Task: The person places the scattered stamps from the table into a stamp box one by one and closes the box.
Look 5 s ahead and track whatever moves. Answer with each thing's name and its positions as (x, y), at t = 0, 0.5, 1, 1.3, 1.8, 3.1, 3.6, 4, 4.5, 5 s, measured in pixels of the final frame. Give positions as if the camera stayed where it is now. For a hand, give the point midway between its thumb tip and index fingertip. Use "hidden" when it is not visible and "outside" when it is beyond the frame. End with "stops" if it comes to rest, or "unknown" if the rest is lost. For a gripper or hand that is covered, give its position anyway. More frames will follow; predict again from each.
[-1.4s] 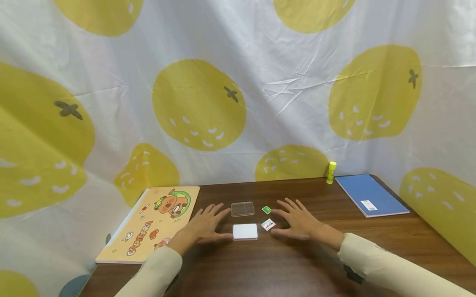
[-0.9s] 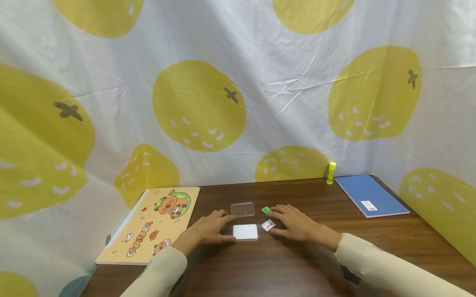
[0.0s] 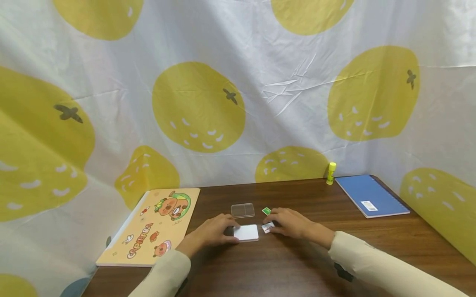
white stamp with red picture: (269, 228) (269, 228) (270, 228) (269, 228) (263, 224) (244, 230) (242, 230) stops
right hand: (268, 222) (268, 222) (269, 222) (269, 221) (264, 217) (248, 223) (246, 223) stops

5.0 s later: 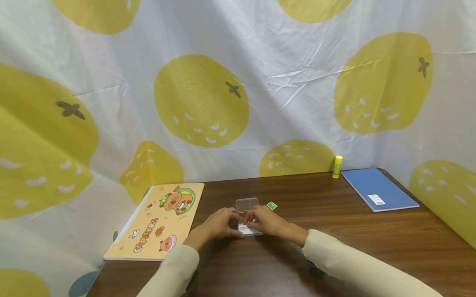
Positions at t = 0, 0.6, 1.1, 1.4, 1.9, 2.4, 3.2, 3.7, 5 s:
right hand: (249, 219) (250, 218) (254, 215) (258, 210) (269, 196) (271, 200) (273, 203) (270, 205) (273, 207)

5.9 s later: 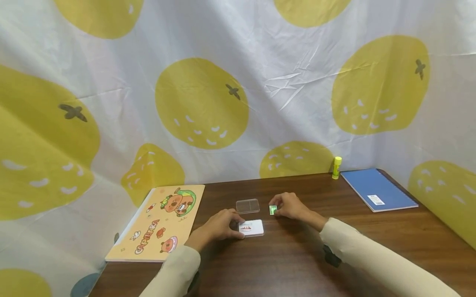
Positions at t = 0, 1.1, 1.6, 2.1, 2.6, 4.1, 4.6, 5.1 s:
green stamp: (274, 210) (270, 214) (266, 217) (260, 221) (259, 225) stops
left hand: (246, 225) (247, 225) (247, 225) (247, 225) (247, 225) (247, 225) (247, 223) (238, 215)
right hand: (273, 206) (271, 209) (267, 211) (262, 215) (260, 218) (261, 220) (262, 220) (268, 211)

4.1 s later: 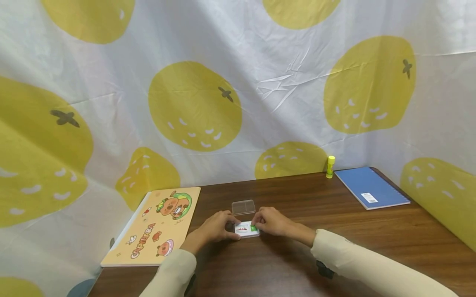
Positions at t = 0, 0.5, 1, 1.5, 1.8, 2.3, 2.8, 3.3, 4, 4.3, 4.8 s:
clear plastic box lid: (243, 207) (243, 207) (243, 207) (243, 207) (243, 207) (242, 207) (242, 210) (242, 211) (244, 214) (244, 217) (245, 225)
left hand: (243, 226) (243, 224) (234, 216) (234, 210) (235, 207) (237, 206) (238, 208) (238, 209) (240, 212) (241, 217) (241, 222)
right hand: (257, 220) (258, 220) (264, 211) (259, 205) (257, 202) (252, 203) (252, 206) (251, 206) (254, 210) (254, 213) (255, 219)

